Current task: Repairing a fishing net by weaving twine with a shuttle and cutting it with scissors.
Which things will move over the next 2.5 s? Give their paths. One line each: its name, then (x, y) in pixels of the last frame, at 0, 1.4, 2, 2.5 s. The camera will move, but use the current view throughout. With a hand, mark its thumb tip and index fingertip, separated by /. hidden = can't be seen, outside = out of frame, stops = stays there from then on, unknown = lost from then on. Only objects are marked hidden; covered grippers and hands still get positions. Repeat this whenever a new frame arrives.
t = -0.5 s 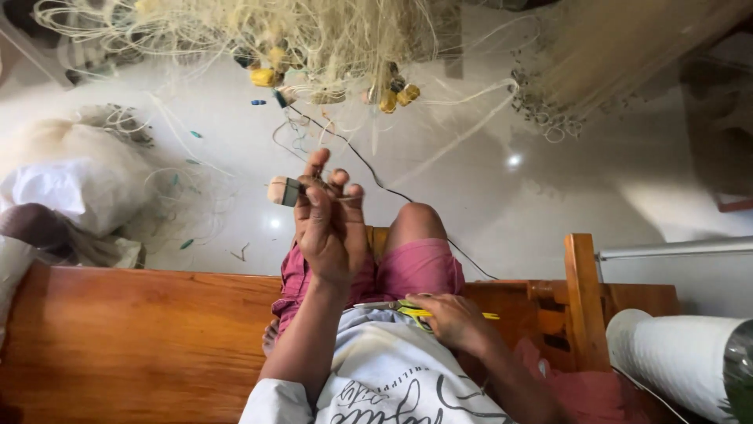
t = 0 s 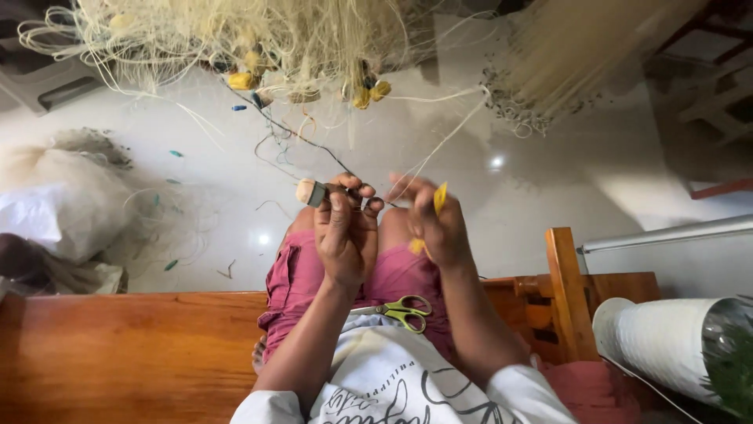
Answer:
yellow netting shuttle: (429, 219) (531, 179) (534, 142) (601, 146)
beige and green net float: (311, 192) (351, 214) (352, 195) (332, 178)
white net twine: (438, 147) (477, 165) (467, 168) (456, 156)
left hand: (334, 198)/(343, 196) (408, 216)/(382, 227) (421, 201)/(383, 215) (391, 190)/(362, 203)
right hand: (417, 196)/(395, 196) (580, 160)/(536, 147) (574, 119)/(527, 112) (648, 137)/(596, 116)

